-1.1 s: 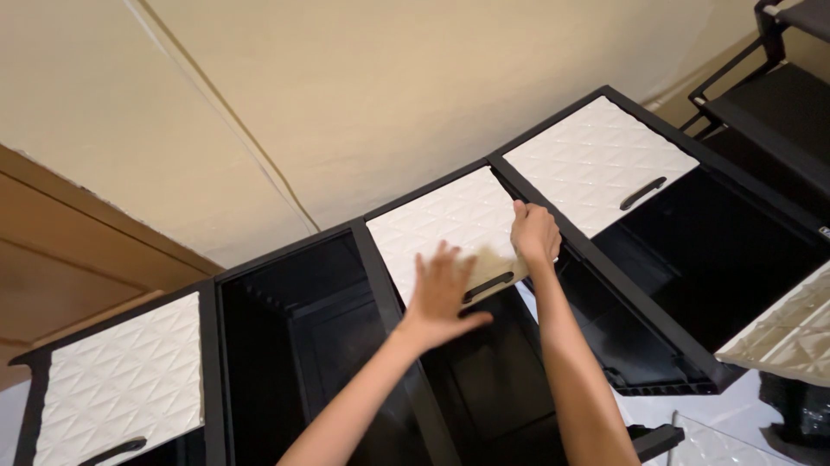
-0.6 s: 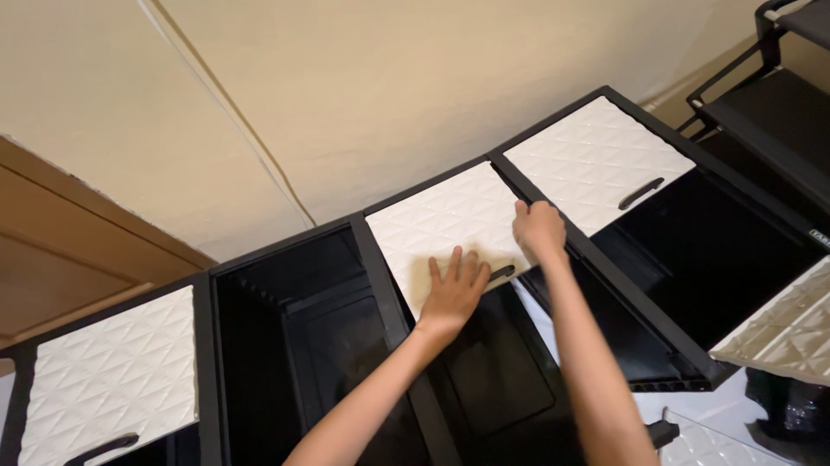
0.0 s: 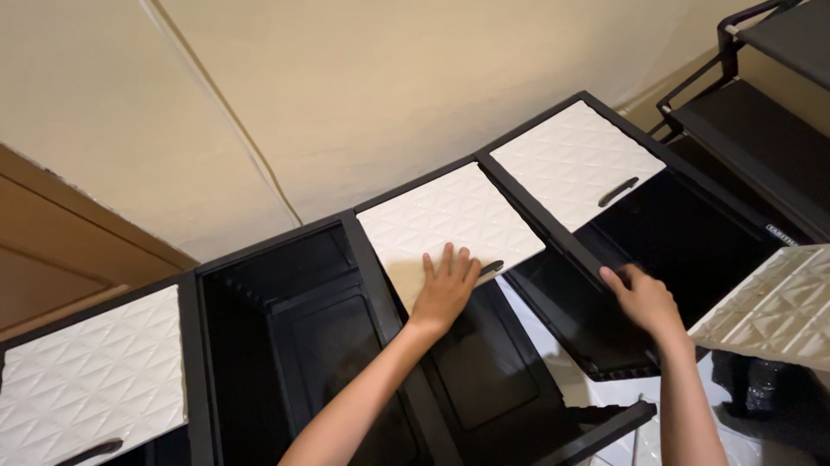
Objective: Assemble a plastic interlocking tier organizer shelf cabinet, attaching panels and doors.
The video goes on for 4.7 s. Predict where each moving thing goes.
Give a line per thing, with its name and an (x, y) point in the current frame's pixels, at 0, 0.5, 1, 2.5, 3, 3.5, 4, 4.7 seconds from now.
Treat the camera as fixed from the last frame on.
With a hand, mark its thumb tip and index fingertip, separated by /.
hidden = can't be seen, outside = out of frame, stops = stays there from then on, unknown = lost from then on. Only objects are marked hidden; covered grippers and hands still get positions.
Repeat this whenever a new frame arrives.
left hand: (466, 281)/(473, 259) (467, 280)/(474, 258) (467, 279)/(474, 256) (459, 284)/(478, 259) (456, 286)/(478, 261) (466, 289)/(482, 259) (407, 300)/(410, 266) (356, 321)/(362, 292)
right hand: (602, 271)/(618, 272) (586, 287)/(608, 282) (580, 292)/(605, 292) (593, 317)/(599, 297) (591, 319)/(597, 290) (580, 317)/(597, 297) (564, 307)/(603, 295) (565, 306)/(606, 294)

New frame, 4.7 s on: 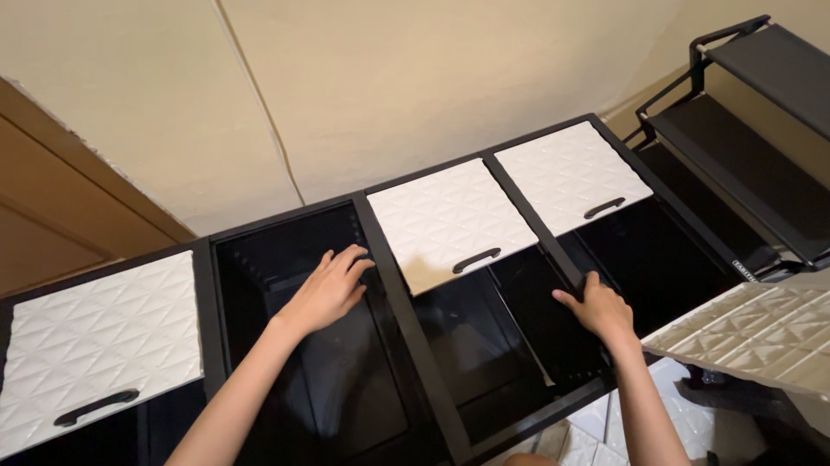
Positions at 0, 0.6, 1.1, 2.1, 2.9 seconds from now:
left hand: (363, 290)/(371, 263) (436, 297)/(428, 256) (484, 257)/(500, 236) (491, 257)/(499, 239) (467, 277)/(473, 242)

